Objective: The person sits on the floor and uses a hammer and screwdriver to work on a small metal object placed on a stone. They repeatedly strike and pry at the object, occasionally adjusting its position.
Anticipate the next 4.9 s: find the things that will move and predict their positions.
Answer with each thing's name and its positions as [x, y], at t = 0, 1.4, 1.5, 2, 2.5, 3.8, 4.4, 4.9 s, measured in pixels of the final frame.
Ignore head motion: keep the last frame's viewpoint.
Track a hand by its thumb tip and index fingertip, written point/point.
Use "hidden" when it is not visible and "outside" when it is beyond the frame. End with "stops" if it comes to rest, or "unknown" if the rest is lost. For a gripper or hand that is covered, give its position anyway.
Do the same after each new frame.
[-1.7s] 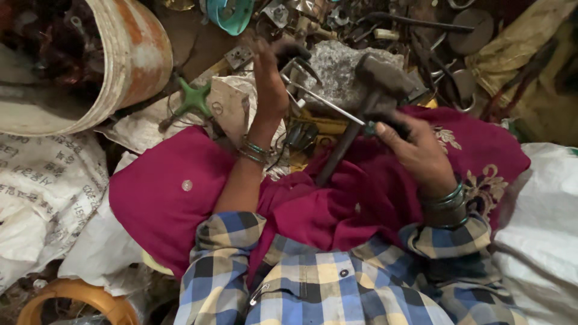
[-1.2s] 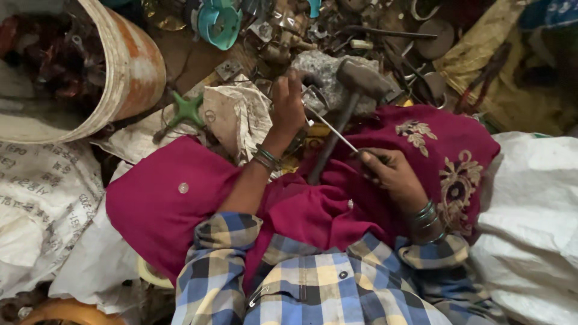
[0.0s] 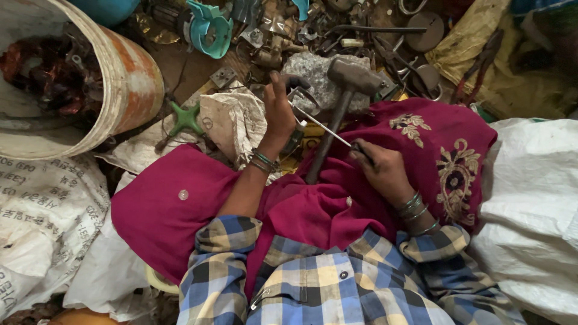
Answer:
screwdriver with dark handle: [336, 136] [333, 136] [330, 137] [330, 139] [332, 139] [331, 71] [340, 70] [347, 59]
small metal bracket assembly: [302, 99] [302, 98] [300, 99] [300, 100] [300, 99] [312, 98] [318, 97] [320, 95]
left hand: [274, 75]/[306, 85] [274, 65]/[282, 62] [266, 65]/[285, 67] [265, 67]/[292, 73] [275, 72]/[306, 82] [304, 67]/[317, 70] [318, 106]/[315, 82] [328, 117]/[320, 83]
right hand: [352, 154]/[356, 140] [347, 157]/[352, 144] [345, 158]/[347, 146] [345, 160]/[345, 142] [348, 161]/[347, 145] [328, 101]/[339, 82] [333, 103]/[344, 90] [340, 93]/[349, 79]

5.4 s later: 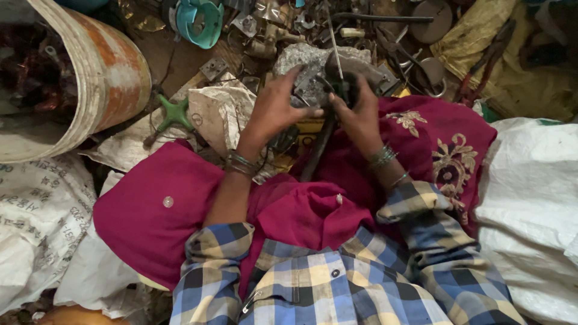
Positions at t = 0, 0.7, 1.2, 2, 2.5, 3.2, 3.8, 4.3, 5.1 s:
screwdriver with dark handle: [338, 60] [362, 63] [364, 133] [361, 130] [365, 124] [368, 111] [366, 106] [362, 103] [367, 105]
small metal bracket assembly: [312, 88] [318, 90] [318, 94] [318, 97] [320, 96] [323, 85] [327, 87] stops
left hand: [323, 116]/[303, 64] [307, 109]/[307, 68] [305, 111]/[314, 74] [309, 115]/[316, 76] [304, 111]/[316, 75] [307, 102]/[317, 67] [309, 100]/[319, 62] [310, 101]/[322, 66] [310, 102]/[322, 68]
right hand: [330, 94]/[340, 73] [363, 100]/[373, 74] [378, 154]/[379, 133] [372, 147]/[371, 129] [376, 140]/[371, 126] [372, 125]/[379, 105] [374, 115]/[394, 115] [378, 114]/[380, 103] [384, 113]/[388, 104]

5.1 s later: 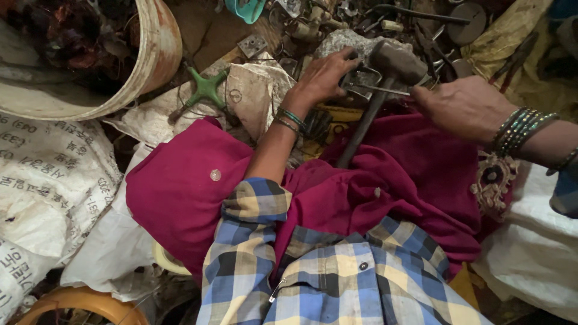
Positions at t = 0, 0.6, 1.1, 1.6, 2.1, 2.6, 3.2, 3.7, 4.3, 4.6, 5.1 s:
screwdriver with dark handle: [406, 94] [406, 89] [409, 89] [409, 80] [413, 96] [409, 95] [407, 93] [405, 88] [411, 103] [407, 102] [405, 95]
right hand: [424, 102]/[426, 95] [435, 97]/[423, 83] [429, 96]/[428, 91] [425, 78]/[426, 63] [435, 98]/[415, 87] [422, 108]/[410, 97] [424, 100]/[409, 77] [432, 97]/[407, 78] [422, 116]/[416, 88] [416, 115]/[409, 99] [420, 108]/[404, 95]

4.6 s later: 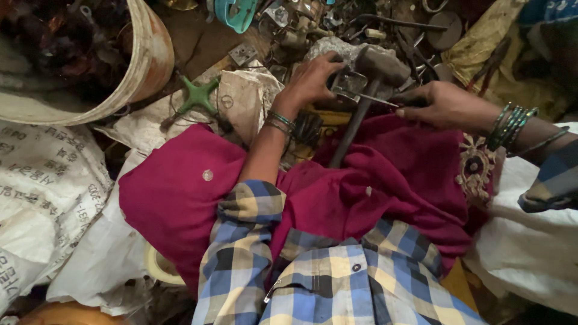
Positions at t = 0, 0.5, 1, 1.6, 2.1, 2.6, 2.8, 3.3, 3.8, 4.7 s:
screwdriver with dark handle: [393, 105] [390, 97] [390, 89] [391, 108] [385, 107] [387, 106] [387, 106] [388, 103] [387, 102] [394, 95]
right hand: [401, 116]/[395, 102] [405, 109]/[389, 98] [405, 93]/[397, 75] [399, 126]/[399, 109] [395, 126]/[394, 106] [397, 124]/[396, 106] [397, 124]/[395, 106] [399, 124]/[396, 105] [401, 123]/[401, 103] [409, 113]/[403, 94]

